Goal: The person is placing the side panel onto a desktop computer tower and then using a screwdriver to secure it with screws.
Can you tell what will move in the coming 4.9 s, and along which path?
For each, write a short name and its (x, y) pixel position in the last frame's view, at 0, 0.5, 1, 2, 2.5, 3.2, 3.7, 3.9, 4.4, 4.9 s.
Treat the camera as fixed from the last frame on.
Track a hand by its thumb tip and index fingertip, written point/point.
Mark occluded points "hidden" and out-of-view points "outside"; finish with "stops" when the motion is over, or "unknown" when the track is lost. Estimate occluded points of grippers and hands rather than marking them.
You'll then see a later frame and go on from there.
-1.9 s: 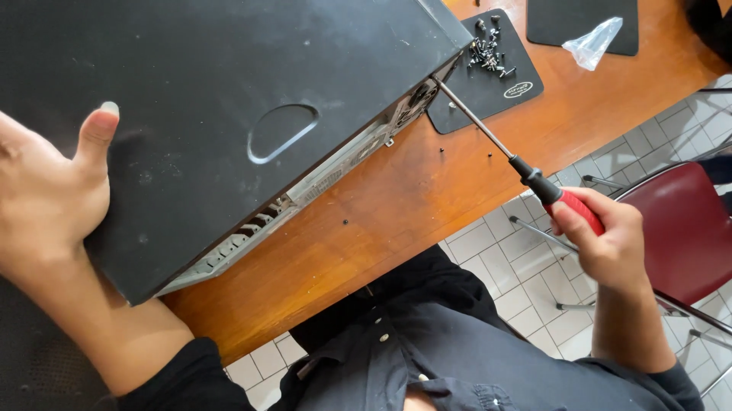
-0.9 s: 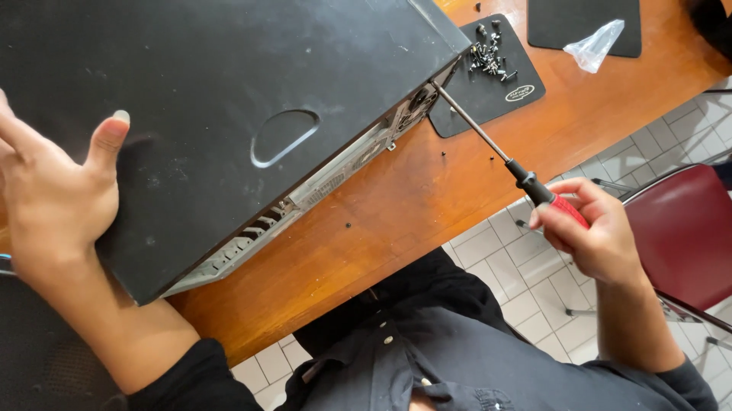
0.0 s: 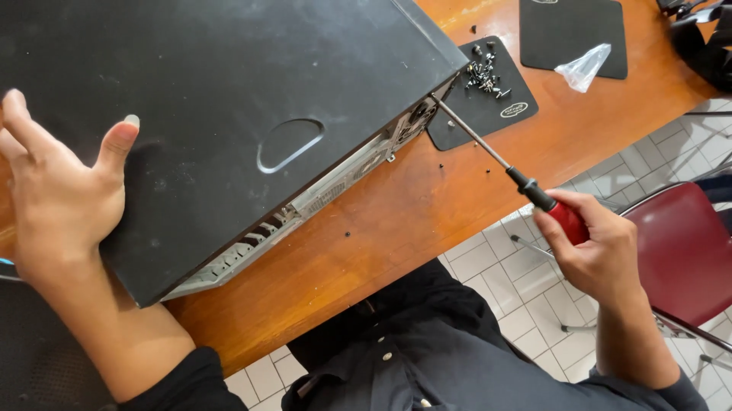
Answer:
red-handled screwdriver: (518, 177) (507, 185) (510, 182) (515, 179) (516, 179) (518, 179) (515, 175) (502, 181) (506, 182) (513, 177)
left hand: (129, 116)/(11, 93) (131, 117)/(16, 95) (130, 115)/(19, 93) (124, 118)/(24, 97) (123, 119)/(26, 99) (123, 120)/(30, 101) (123, 117)/(30, 97) stops
right hand: (541, 215)/(550, 195) (523, 229)/(533, 206) (527, 227)/(536, 204) (533, 226)/(557, 199) (530, 222)/(551, 200) (535, 218)/(556, 203) (531, 213)/(542, 196) (518, 224)/(527, 199) (522, 224)/(539, 203) (541, 216)/(542, 207)

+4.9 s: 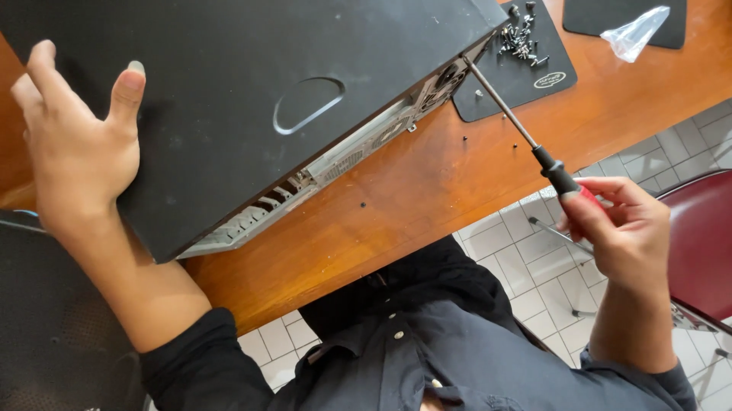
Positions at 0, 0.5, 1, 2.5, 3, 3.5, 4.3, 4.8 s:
red-handled screwdriver: (542, 156) (543, 154) (543, 158) (530, 167) (526, 171) (534, 165) stops
left hand: (139, 67)/(48, 46) (139, 69)/(50, 47) (137, 68)/(49, 49) (136, 73)/(49, 53) stops
right hand: (570, 199)/(572, 190) (555, 199)/(567, 175) (557, 222)/(598, 191) (546, 227)/(581, 211) (546, 227)/(568, 217) (554, 216)/(572, 202) (550, 221)/(565, 209) (547, 225)/(588, 209)

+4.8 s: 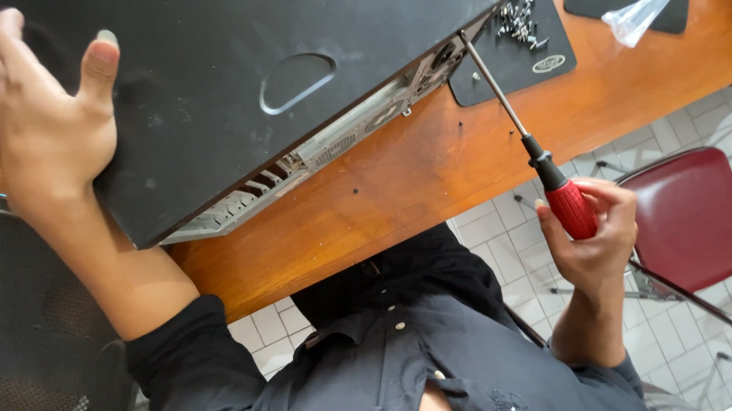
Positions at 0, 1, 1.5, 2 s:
red-handled screwdriver: (532, 145) (532, 144) (540, 156) (480, 154)
right hand: (544, 205)/(587, 188) (570, 193)/(576, 180) (583, 173)/(591, 157) (521, 166)/(528, 147)

